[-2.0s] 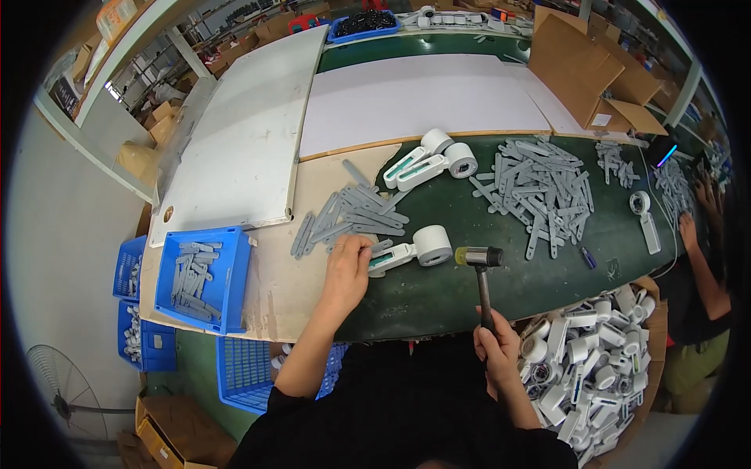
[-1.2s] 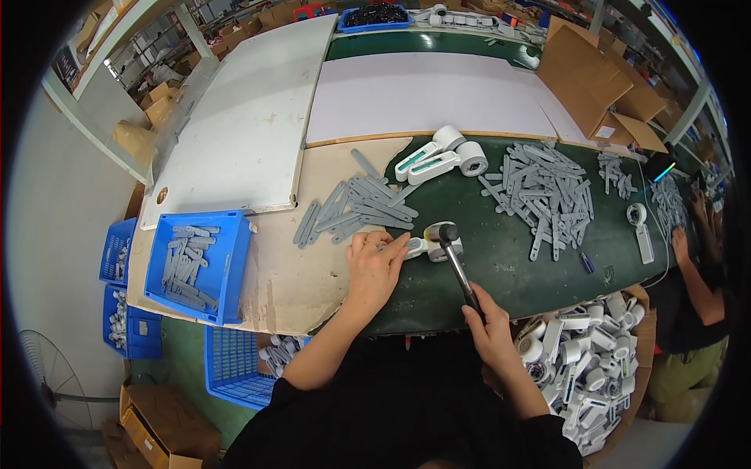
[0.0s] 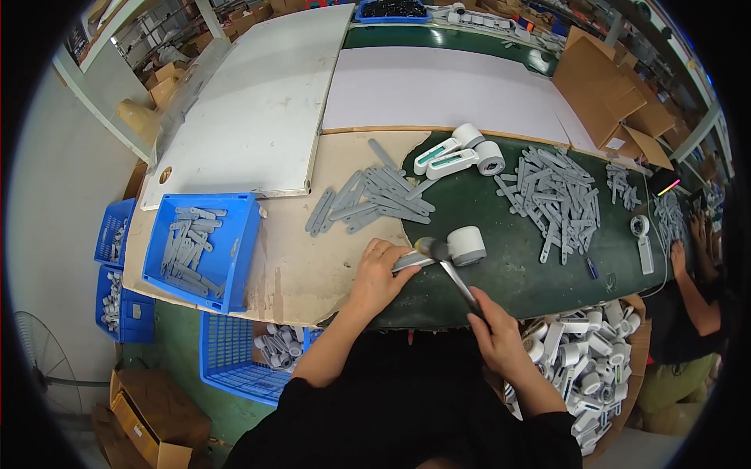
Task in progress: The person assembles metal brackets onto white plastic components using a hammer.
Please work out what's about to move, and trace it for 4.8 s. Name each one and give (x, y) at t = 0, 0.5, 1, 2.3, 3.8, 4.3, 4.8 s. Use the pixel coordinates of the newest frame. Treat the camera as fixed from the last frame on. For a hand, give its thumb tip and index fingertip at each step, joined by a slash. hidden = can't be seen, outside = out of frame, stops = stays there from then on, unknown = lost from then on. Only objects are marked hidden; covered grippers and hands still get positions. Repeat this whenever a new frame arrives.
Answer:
mallet with yellow and black head: (455, 278) (466, 277) (465, 280) (464, 281) (496, 289) (470, 287) (450, 299)
flat gray bracket strip: (412, 259) (419, 260) (421, 263) (422, 267) (433, 267) (430, 271) (438, 268)
left hand: (414, 268)/(407, 252) (420, 268)/(412, 253) (424, 271)/(417, 256) (418, 284)/(410, 271) (424, 282)/(416, 266) (435, 276)/(425, 264) (423, 287)/(415, 273)
right hand: (472, 312)/(474, 286) (476, 316)/(478, 289) (480, 316)/(484, 289) (481, 322)/(483, 293) (501, 328)/(504, 301) (492, 324)/(490, 294) (475, 332)/(473, 302)

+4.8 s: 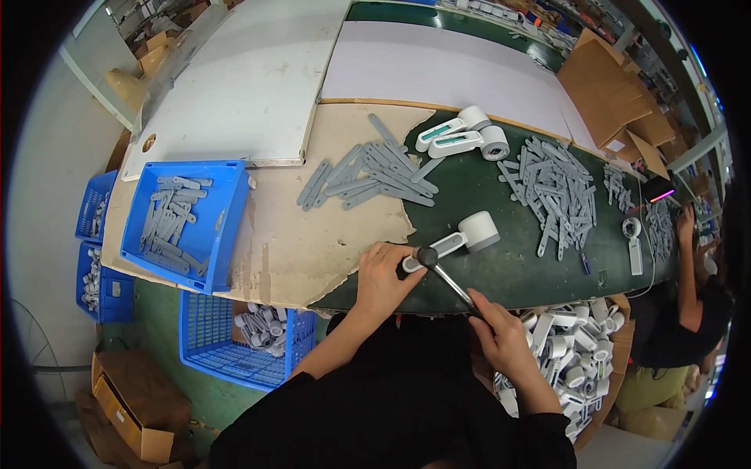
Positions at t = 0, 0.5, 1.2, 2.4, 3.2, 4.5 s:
mallet with yellow and black head: (451, 283) (476, 279) (528, 244) (555, 228) (566, 231) (532, 235)
white plastic fan housing: (455, 242) (456, 243) (327, 312) hidden hidden hidden
flat gray bracket strip: (438, 250) (434, 254) (308, 328) hidden hidden hidden
left hand: (420, 268)/(413, 253) (420, 269)/(415, 256) (307, 343)/(296, 334) (501, 209)/(508, 197) (521, 201)/(518, 197) (461, 126)/(446, 120)
right hand: (475, 318)/(475, 287) (487, 319)/(489, 289) (519, 285)/(528, 261) (553, 258)/(558, 249) (559, 259)/(562, 246) (528, 271)/(532, 253)

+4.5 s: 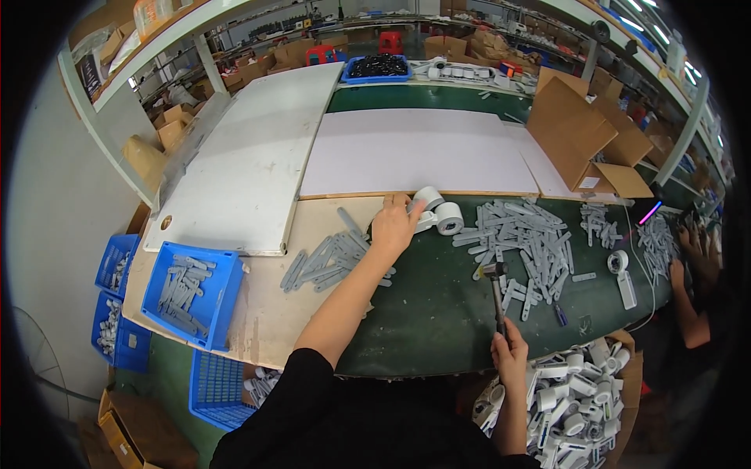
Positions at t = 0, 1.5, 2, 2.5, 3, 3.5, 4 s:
mallet with yellow and black head: (498, 299) (455, 344) (451, 341) (443, 339) (453, 337) (426, 345) (405, 350)
white plastic fan housing: (432, 219) (424, 318) stops
left hand: (416, 210)/(404, 206) (404, 320)/(412, 308) (401, 320)/(413, 312) (405, 322)/(411, 295) (400, 330)/(397, 298) (395, 334)/(389, 319) (389, 333)/(371, 291)
right hand: (495, 335)/(500, 316) (461, 379)/(464, 356) (453, 376)/(457, 355) (460, 369)/(467, 345) (456, 371)/(462, 345) (439, 380)/(440, 353) (422, 382)/(420, 355)

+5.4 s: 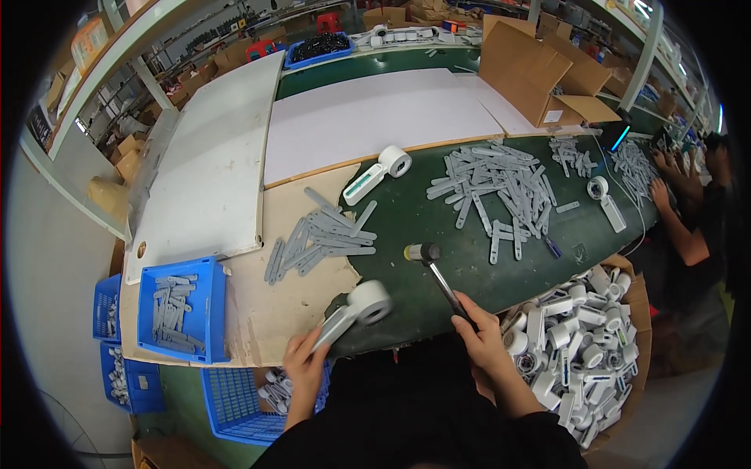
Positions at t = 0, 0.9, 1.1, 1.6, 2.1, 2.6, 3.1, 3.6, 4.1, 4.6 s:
mallet with yellow and black head: (444, 285) (426, 276) (426, 273) (460, 263) (460, 265) (457, 264) (461, 293) (457, 296) (473, 292) (463, 293)
white plastic fan housing: (378, 172) (378, 172) (378, 172) (378, 172) (378, 172) (379, 178) (412, 275) (421, 274) stops
flat gray bracket strip: hidden hidden hidden hidden (444, 158) hidden hidden hidden (407, 277) (407, 279)
left hand: (325, 347)/(318, 331) (299, 394)/(295, 395) (333, 386)/(325, 392) (441, 172)/(428, 170) (442, 160)/(434, 159) (373, 197)/(357, 182) (396, 290)/(383, 271) (398, 283)/(399, 270) (403, 281)/(404, 266) (410, 281)/(410, 266)
right hand: (456, 320)/(456, 294) (437, 310)/(438, 286) (438, 308)/(438, 285) (459, 305)/(457, 280) (462, 304)/(455, 281) (460, 306)/(455, 280) (465, 335)/(466, 307) (461, 338)/(459, 311) (472, 335)/(472, 309) (468, 334)/(465, 310)

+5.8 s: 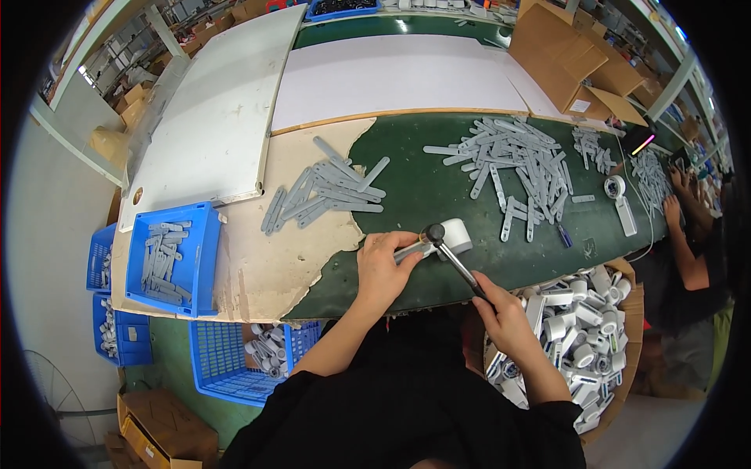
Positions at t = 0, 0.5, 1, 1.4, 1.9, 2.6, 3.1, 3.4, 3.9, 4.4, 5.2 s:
mallet with yellow and black head: (456, 264) (442, 269) (431, 281) (420, 288) (413, 291) (460, 264) (595, 201) (615, 201) (585, 228) (492, 225) (527, 211)
white plastic fan housing: (431, 244) (429, 246) (429, 249) (432, 248) (431, 249) (393, 272) hidden hidden hidden hidden hidden
white plastic fan housing: (620, 203) (620, 203) (620, 203) (620, 203) (620, 203) (620, 203) (620, 203) (616, 205) (560, 218) (425, 219) (417, 245)
flat gray bracket strip: (410, 251) (402, 257) (401, 260) (409, 256) (408, 258) (369, 283) hidden hidden hidden hidden hidden
left hand: (418, 257)/(413, 239) (403, 268)/(398, 250) (402, 270)/(381, 231) (399, 273)/(359, 223) (398, 274)/(363, 225) (358, 301)/(355, 279) (276, 352)/(272, 342) (294, 350)/(289, 345) (409, 339)/(414, 321) (416, 240)/(411, 217) (464, 171)/(466, 154)
right hand: (478, 303)/(477, 275) (471, 308)/(468, 280) (457, 309)/(453, 280) (443, 321)/(437, 292) (446, 322)/(442, 295) (477, 298)/(478, 274) (591, 225)/(597, 218) (611, 225)/(614, 220) (558, 252)/(560, 245) (471, 265)/(465, 250) (500, 252)/(494, 241)

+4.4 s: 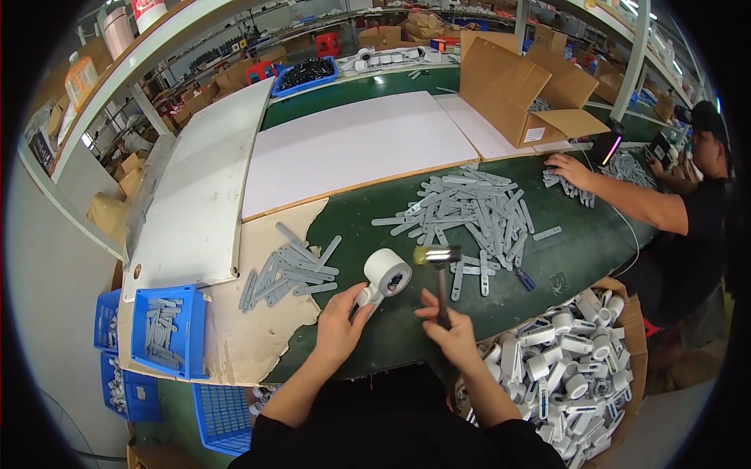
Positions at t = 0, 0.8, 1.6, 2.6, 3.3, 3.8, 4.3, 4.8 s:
mallet with yellow and black head: (442, 285) (480, 263) (474, 263) (432, 326) (409, 318) (406, 321) (404, 325) (389, 334)
white plastic fan housing: (372, 290) (371, 313) (371, 313) (377, 309) (380, 310) stops
flat gray bracket strip: hidden (421, 226) (359, 244) (360, 311) (364, 316) (366, 313) (362, 314) (358, 321)
left hand: (369, 308)/(362, 288) (420, 232)/(420, 216) (366, 261)/(363, 255) (359, 316)/(358, 299) (366, 319)/(363, 304) (370, 319)/(366, 304) (369, 319)/(360, 300) (360, 329)/(352, 314)
right hand: (425, 326)/(417, 312) (456, 308)/(448, 299) (452, 305)/(444, 301) (428, 367)/(420, 365) (420, 353)/(423, 338) (423, 350)/(423, 325) (422, 352)/(421, 329) (407, 360)/(406, 337)

